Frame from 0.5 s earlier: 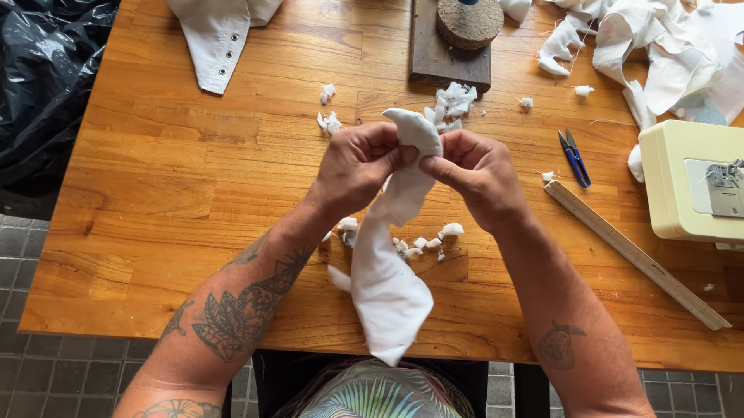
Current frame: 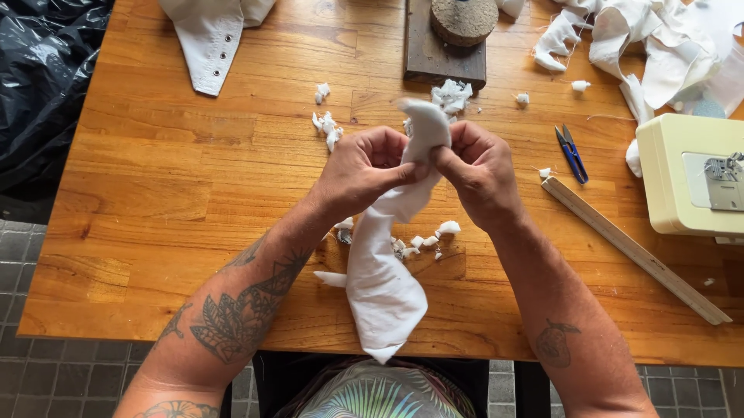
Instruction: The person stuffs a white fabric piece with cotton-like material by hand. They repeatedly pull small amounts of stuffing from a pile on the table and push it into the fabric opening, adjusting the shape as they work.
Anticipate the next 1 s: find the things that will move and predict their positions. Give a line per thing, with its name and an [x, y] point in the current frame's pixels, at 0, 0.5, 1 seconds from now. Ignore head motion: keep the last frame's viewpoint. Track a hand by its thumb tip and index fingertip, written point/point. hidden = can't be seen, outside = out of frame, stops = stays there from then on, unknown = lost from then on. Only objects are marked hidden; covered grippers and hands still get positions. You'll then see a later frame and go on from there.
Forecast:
left hand: [424, 172]/[418, 155] [424, 163]/[421, 154] [415, 154]/[410, 145]

